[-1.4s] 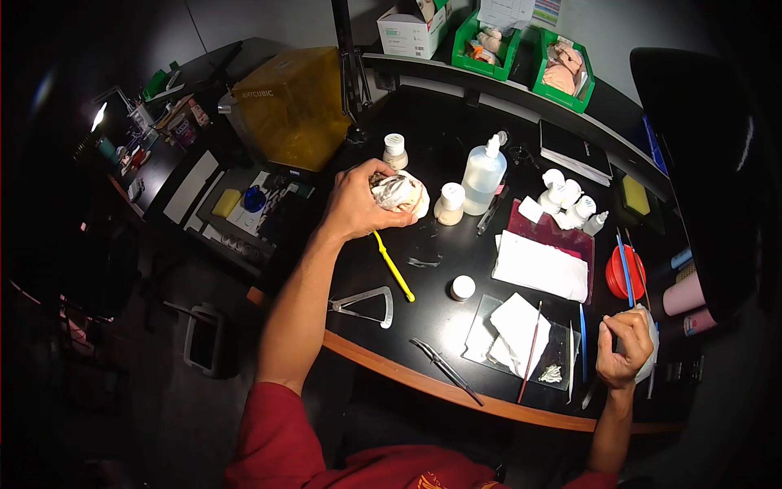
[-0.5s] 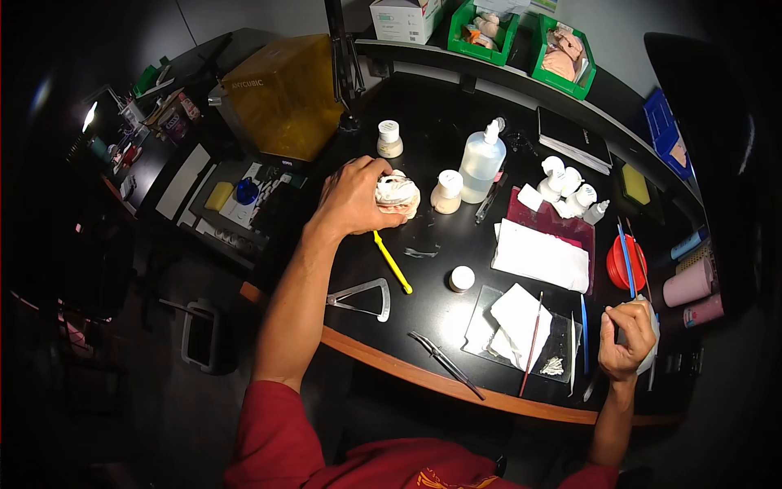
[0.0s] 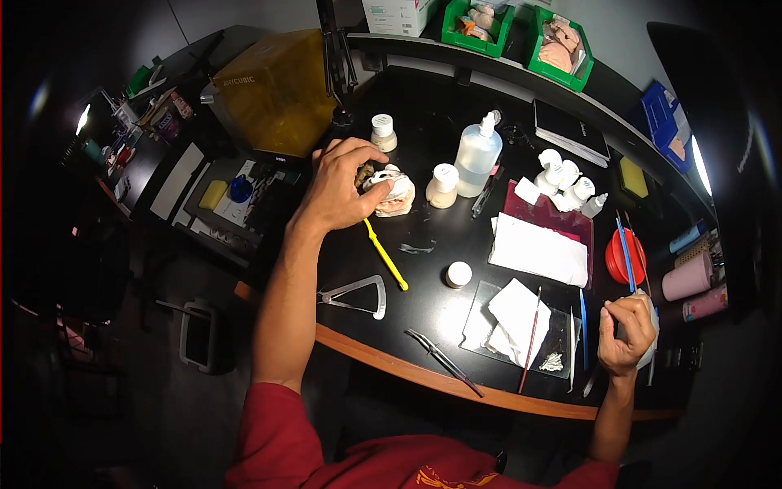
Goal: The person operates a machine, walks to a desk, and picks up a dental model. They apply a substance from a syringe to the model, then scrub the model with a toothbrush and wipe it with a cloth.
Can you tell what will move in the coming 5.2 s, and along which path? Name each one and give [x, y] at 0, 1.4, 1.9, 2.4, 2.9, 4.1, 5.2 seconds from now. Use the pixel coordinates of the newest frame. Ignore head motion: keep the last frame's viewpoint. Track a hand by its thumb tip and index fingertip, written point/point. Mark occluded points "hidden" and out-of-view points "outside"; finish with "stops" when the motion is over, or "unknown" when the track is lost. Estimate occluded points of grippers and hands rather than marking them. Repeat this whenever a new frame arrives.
plaster dental model on metal articulator: [389, 191] [399, 182] [411, 194] [411, 195] [411, 195] [253, 229] [255, 389]
yellow toothbrush: [386, 257] [386, 257] [386, 257] [386, 257] [386, 257] [376, 247] [289, 392]
left hand: [383, 185]/[381, 162] [416, 214]/[413, 157] [429, 237]/[432, 166] [427, 241]/[430, 165] [426, 238]/[429, 165] [292, 255]/[259, 185] [276, 385]/[241, 372]
right hand: [608, 310]/[610, 305] [614, 313]/[615, 310] [612, 310]/[613, 307] [613, 310]/[613, 307] [612, 310]/[614, 306] [389, 279]/[398, 269] [319, 417]/[292, 398]

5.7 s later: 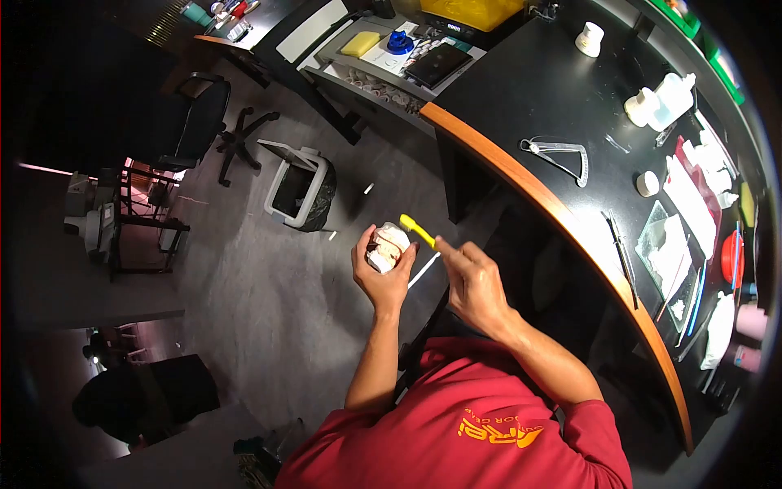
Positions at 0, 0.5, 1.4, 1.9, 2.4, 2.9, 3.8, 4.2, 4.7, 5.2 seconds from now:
plaster dental model on metal articulator: [387, 248] [394, 249] [399, 246] [403, 245] [408, 246] [411, 251] [411, 254] [416, 261] [419, 261] [428, 266]
yellow toothbrush: [428, 237] [434, 252] [427, 247] [449, 232] [444, 245] [450, 248] [463, 262] [474, 248] [473, 258] [478, 264]
left hand: [413, 248]/[376, 228] [415, 252]/[383, 225] [422, 248]/[391, 222] [426, 248]/[396, 221] [432, 253]/[406, 225] [391, 253]/[410, 228] [439, 273]/[422, 235] [441, 289]/[428, 238] [444, 294]/[437, 240] [405, 234]/[436, 245]
right hand: [451, 268]/[438, 240] [461, 279]/[447, 252] [456, 284]/[442, 251] [466, 267]/[455, 235] [473, 276]/[458, 245] [469, 270]/[462, 251] [471, 266]/[467, 260] [477, 256]/[477, 246] [480, 265]/[477, 254] [484, 273]/[481, 262]

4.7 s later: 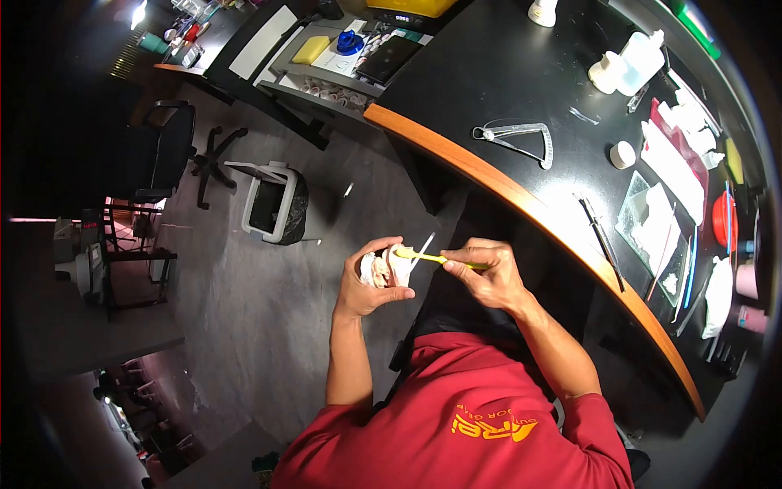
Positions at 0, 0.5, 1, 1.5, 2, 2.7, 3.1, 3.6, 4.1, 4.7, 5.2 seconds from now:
plaster dental model on metal articulator: [386, 268] [399, 270] [403, 267] [407, 272] [397, 279] [394, 292] [381, 284] [375, 267] [394, 255] stops
yellow toothbrush: [439, 259] [445, 264] [455, 258] [465, 249] [457, 273] [439, 281] [434, 268] [441, 258] [444, 255] [436, 251] [444, 251]
left hand: [416, 298]/[402, 243] [368, 242]/[405, 247] [362, 238]/[411, 240] [363, 247]/[417, 245] [355, 270]/[397, 229] [347, 267]/[400, 259] [348, 249]/[386, 256] [349, 249]/[378, 240] [353, 241]/[398, 223] [352, 243]/[394, 225] [355, 240]/[401, 225]
right hand: [448, 264]/[445, 253] [454, 272]/[450, 260] [463, 266]/[458, 258] [470, 259]/[466, 252] [469, 273]/[464, 266] [447, 286]/[441, 277] [444, 276]/[439, 268] [453, 263]/[448, 264] [457, 257]/[451, 270] [447, 259]/[440, 251] [456, 262]/[451, 250]

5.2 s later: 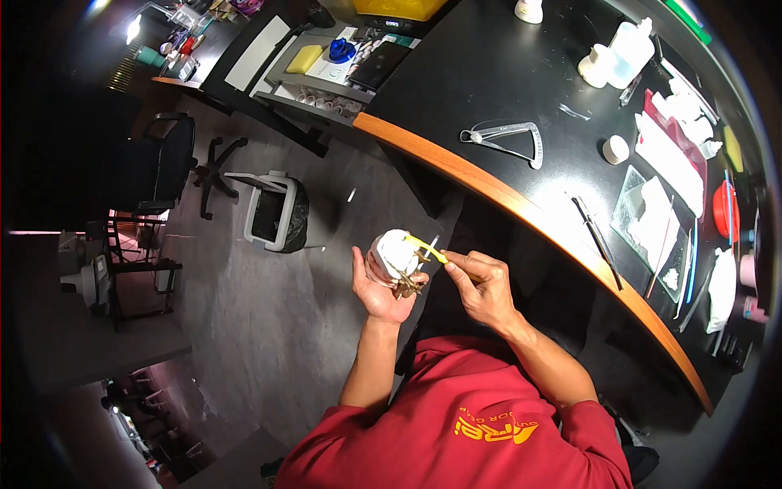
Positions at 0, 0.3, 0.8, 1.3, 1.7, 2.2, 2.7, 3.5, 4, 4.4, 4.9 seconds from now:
plaster dental model on metal articulator: [395, 259] [391, 255] [400, 252] [392, 252] [389, 252] [378, 247] [360, 163] [542, 52] [532, 49] stops
yellow toothbrush: [439, 256] [449, 255] [449, 255] [441, 269] [431, 269] [464, 257] [499, 274] [526, 301] [627, 232] [565, 123] [586, 124]
left hand: [351, 247]/[395, 231] [346, 244]/[388, 229] [357, 244]/[399, 230] [355, 249]/[385, 233] [350, 248]/[380, 231] [337, 245]/[367, 225] [311, 151]/[349, 124] [564, 42]/[525, 33] [539, 41]/[519, 18] [486, 84]/[469, 65] [489, 86]/[475, 68]
right hand: [450, 265]/[445, 254] [459, 265]/[455, 254] [461, 265]/[456, 257] [453, 282]/[450, 267] [444, 281]/[441, 266] [478, 265]/[467, 273] [509, 279]/[498, 286] [536, 309]/[524, 301] [627, 292]/[640, 250] [576, 170]/[585, 140] [593, 181]/[599, 139]

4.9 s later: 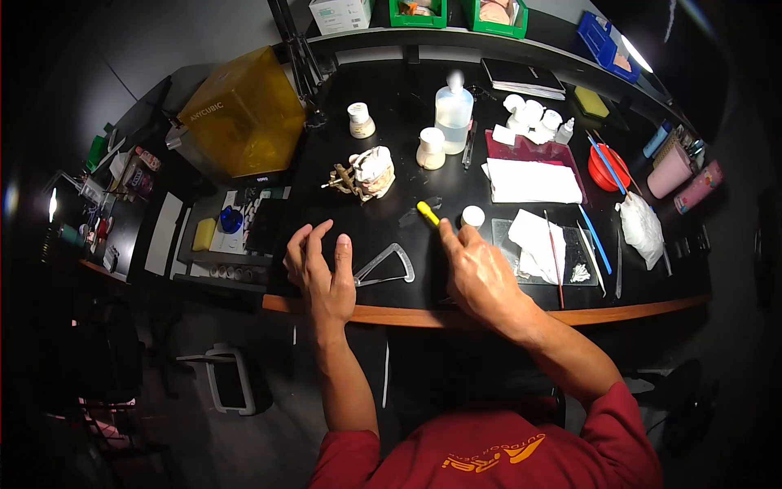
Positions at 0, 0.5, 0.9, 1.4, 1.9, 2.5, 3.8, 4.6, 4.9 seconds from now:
yellow toothbrush: [434, 219] [501, 242] [541, 250] [644, 184] [634, 185] [646, 181] [640, 189] [639, 188] [556, 265]
folded white tissue: [539, 244] [539, 244] [539, 244] [539, 244] [539, 244] [539, 244] [548, 240] [537, 228] [526, 252]
left hand: [344, 239]/[330, 224] [349, 243]/[335, 227] [347, 244]/[337, 228] [344, 245]/[339, 231] [342, 244]/[337, 233] [340, 249]/[341, 240] [546, 208]/[532, 200] [515, 199]/[513, 205] [503, 240]/[513, 228]
right hand: [459, 262]/[450, 224] [519, 255]/[497, 241] [563, 268]/[546, 247] [653, 191]/[649, 186] [642, 188]/[638, 182] [655, 185]/[651, 181] [648, 196]/[644, 190] [652, 211]/[642, 202] [576, 274]/[563, 264]

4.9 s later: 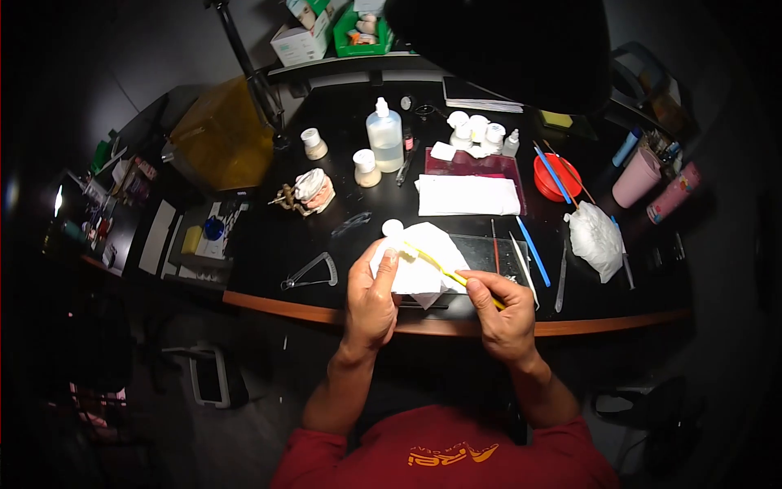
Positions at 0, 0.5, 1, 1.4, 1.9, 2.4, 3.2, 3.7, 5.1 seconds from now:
yellow toothbrush: [450, 273] [405, 281] [400, 279] [359, 293] [341, 299] [306, 322] [317, 320] [318, 331] [323, 332]
folded white tissue: [422, 260] [388, 279] [314, 290] [267, 282] [266, 285] [284, 320] [291, 319] [297, 324] [307, 330]
left hand: [391, 248]/[408, 238] [351, 272]/[380, 259] [285, 290]/[299, 278] [263, 289]/[261, 272] [266, 290]/[256, 280] [280, 319]/[279, 306] [274, 319]/[285, 302] [289, 324]/[290, 307] [294, 324]/[299, 326]
right hand: [470, 282]/[460, 272] [429, 296]/[424, 280] [427, 298]/[417, 293] [388, 301]/[375, 306] [368, 306]/[358, 311] [326, 337]/[315, 322] [340, 339]/[328, 324] [335, 345]/[325, 332] [347, 348]/[332, 333]

